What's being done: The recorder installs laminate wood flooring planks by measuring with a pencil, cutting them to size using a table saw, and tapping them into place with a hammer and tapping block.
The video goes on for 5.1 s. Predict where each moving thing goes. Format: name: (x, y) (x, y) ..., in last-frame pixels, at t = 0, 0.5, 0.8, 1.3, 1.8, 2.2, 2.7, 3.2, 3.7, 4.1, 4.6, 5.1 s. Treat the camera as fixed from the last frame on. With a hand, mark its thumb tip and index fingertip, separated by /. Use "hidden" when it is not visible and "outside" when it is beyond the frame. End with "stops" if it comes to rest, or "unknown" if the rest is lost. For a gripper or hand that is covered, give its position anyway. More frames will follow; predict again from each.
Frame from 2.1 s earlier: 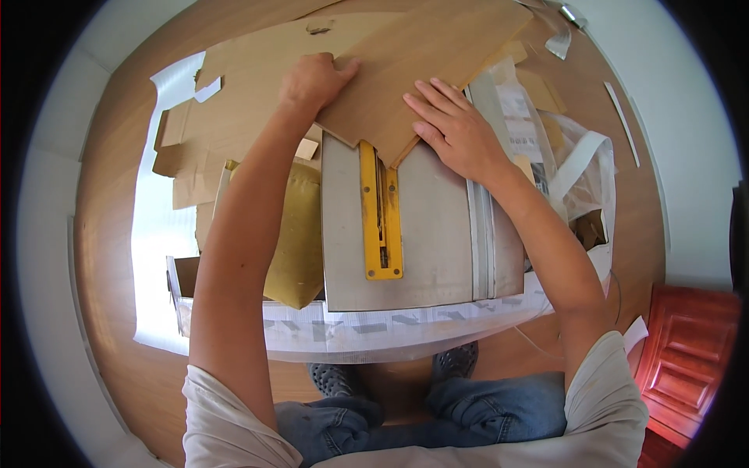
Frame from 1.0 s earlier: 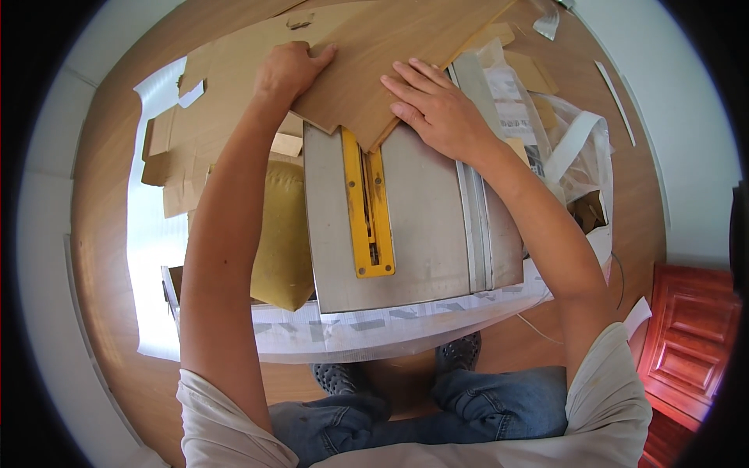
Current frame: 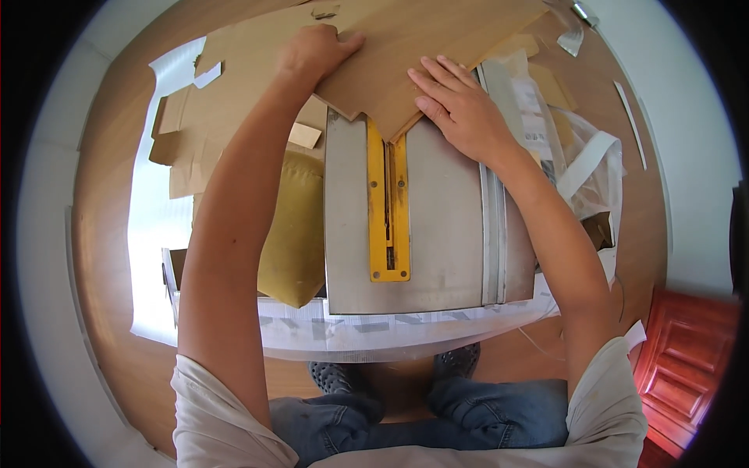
left hand: (365, 37)/(331, 45) (367, 39)/(331, 47) (365, 39)/(331, 49) (364, 41)/(330, 52) (365, 45)/(331, 58) (364, 45)/(330, 61) (364, 46)/(332, 59) (365, 43)/(330, 48) (363, 37)/(330, 48) (362, 36)/(330, 48) (363, 40)/(330, 48) (369, 43)/(329, 56)

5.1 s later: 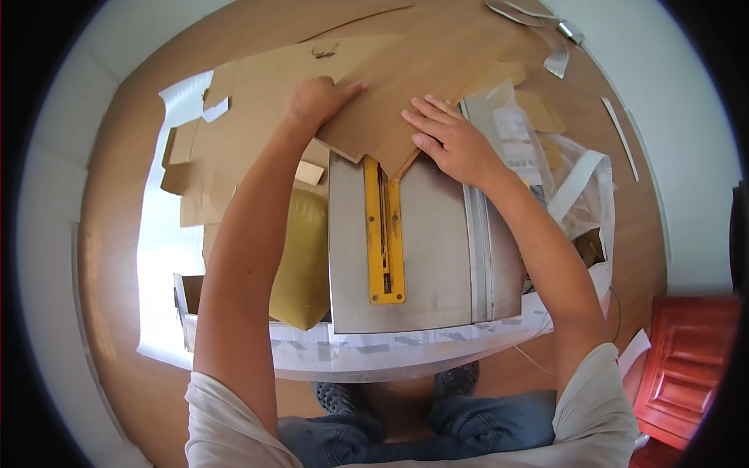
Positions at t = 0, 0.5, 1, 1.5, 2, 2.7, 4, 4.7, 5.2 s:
short notched laminate plank: (412, 77) (351, 84) (171, 141) hidden hidden hidden hidden hidden hidden
left hand: (364, 87)/(329, 99) (284, 108)/(261, 132) (179, 313)/(172, 273) unknown
right hand: (418, 135)/(412, 112) (417, 81)/(430, 107) outside/(526, 465) unknown

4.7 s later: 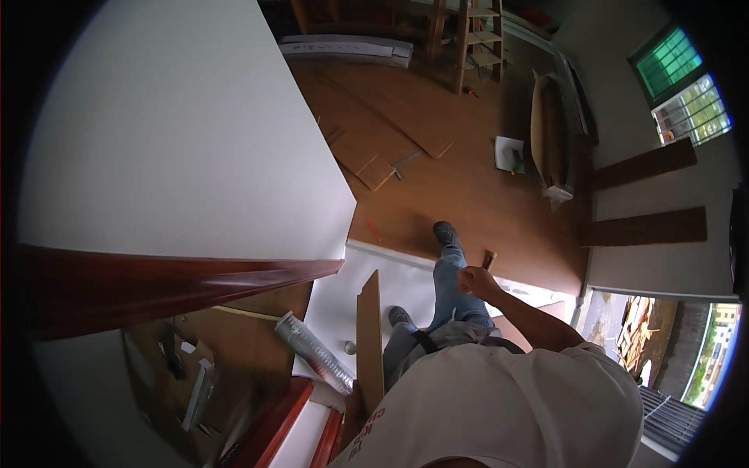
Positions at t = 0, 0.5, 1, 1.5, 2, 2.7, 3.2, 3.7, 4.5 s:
short notched laminate plank: (370, 345) (414, 306) (431, 303) (398, 271) (403, 271) (399, 268) (406, 271) (403, 268) (400, 266)
white tapping block: hidden hidden hidden hidden (455, 292) (455, 292) (462, 284) (470, 291) (471, 284)
left hand: (357, 378)/(360, 391) (422, 342)/(446, 353) (426, 330)/(444, 332) (404, 292)/(417, 292) (394, 285)/(405, 285) (427, 301)/(429, 303) (455, 305)/(456, 308) (475, 309)/(475, 312) (445, 298)/(448, 297)
right hand: (460, 273)/(457, 278) (397, 161)/(400, 162) (406, 186)/(411, 183) (387, 238)/(382, 241) (386, 235)/(380, 242) (383, 241)/(377, 247) (374, 276)/(370, 281) stops

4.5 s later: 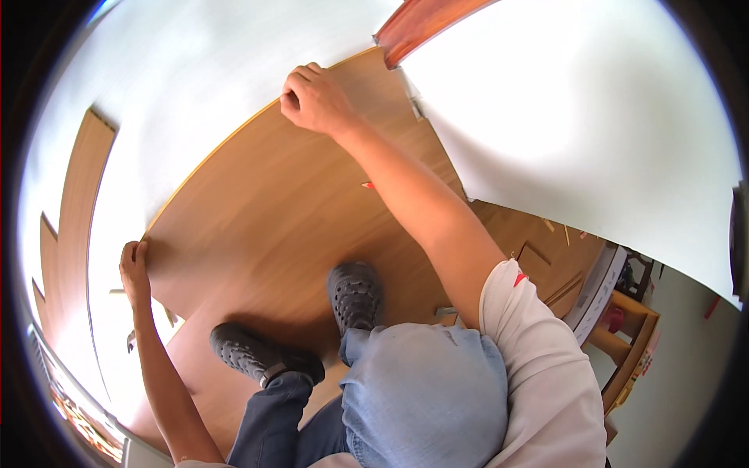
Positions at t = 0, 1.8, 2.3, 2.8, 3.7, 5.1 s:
short notched laminate plank: (269, 181) (254, 194) (255, 186) (259, 186) (276, 183) (268, 180)
white tapping block: (167, 314) (167, 314) (150, 295) (152, 294) (146, 286) (146, 286)
claw hammer: (131, 340) (131, 340) (131, 340) (131, 340) (152, 366) (155, 347)
left hand: (141, 241)/(142, 247) (135, 232)/(131, 234) (144, 277)/(125, 301) (149, 287)/(128, 302) (155, 364)/(150, 364) (152, 339)/(150, 347)
right hand: (286, 95)/(292, 93) (296, 92)/(304, 86) (303, 88)/(307, 84) (305, 86)/(306, 83) (299, 92)/(301, 90) (309, 91)/(321, 72)

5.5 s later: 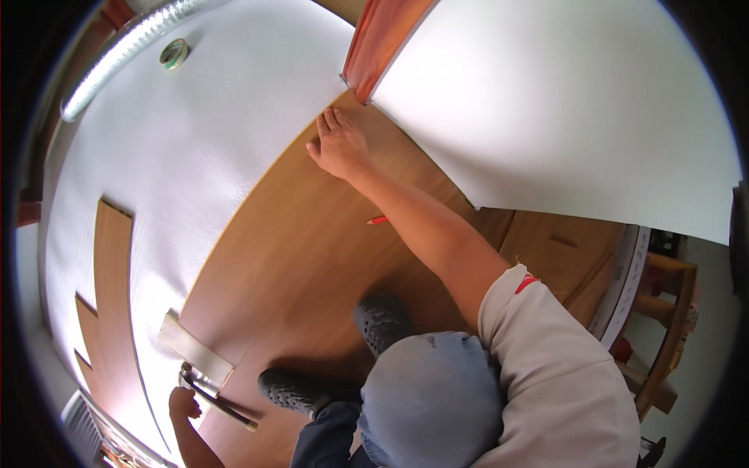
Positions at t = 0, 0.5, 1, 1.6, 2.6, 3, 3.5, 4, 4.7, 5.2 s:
claw hammer: (213, 398) (213, 398) (213, 398) (213, 398) (202, 393) (194, 410) (185, 448) (206, 377) (281, 324) (260, 323)
red pencil: (378, 220) (378, 220) (378, 220) (378, 220) (411, 235) (419, 258) stops
left hand: (191, 388)/(195, 402) (223, 269)/(216, 243) (259, 253)/(243, 225) (308, 269)/(282, 249) (232, 411)/(210, 409) (218, 414)/(216, 412) (235, 409)/(228, 399) (229, 415)/(227, 402) (193, 411)/(190, 414) (193, 398)/(193, 397)
right hand: (312, 143)/(324, 114) (344, 159)/(342, 136) (355, 158)/(345, 137) (361, 145)/(348, 128) (423, 238)/(420, 228) (349, 306)/(349, 287) (251, 426)/(249, 410) (217, 284)/(230, 286) (298, 267)/(313, 269) (284, 290)/(303, 283)

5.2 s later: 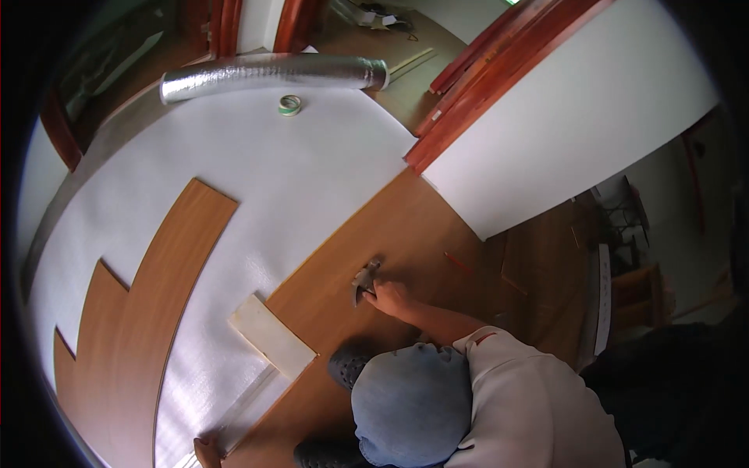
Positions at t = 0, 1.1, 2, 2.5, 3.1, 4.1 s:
white tapping block: (272, 336) (266, 325) (259, 341) (315, 322) (387, 339) (378, 346)
claw hammer: (374, 287) (360, 310) stops
long laminate plank: (158, 310) (158, 310) (158, 310) (154, 353) (152, 342) (184, 402)
left hand: (209, 433)/(206, 433) (216, 434)/(212, 441) (164, 415)/(171, 408) (151, 388)/(157, 384) (139, 397)/(139, 392) outside
right hand: (365, 292)/(379, 288) (259, 373)/(250, 335) (267, 351)/(252, 321) (336, 326)/(318, 299) (393, 354)/(391, 334) (264, 288)/(249, 263)

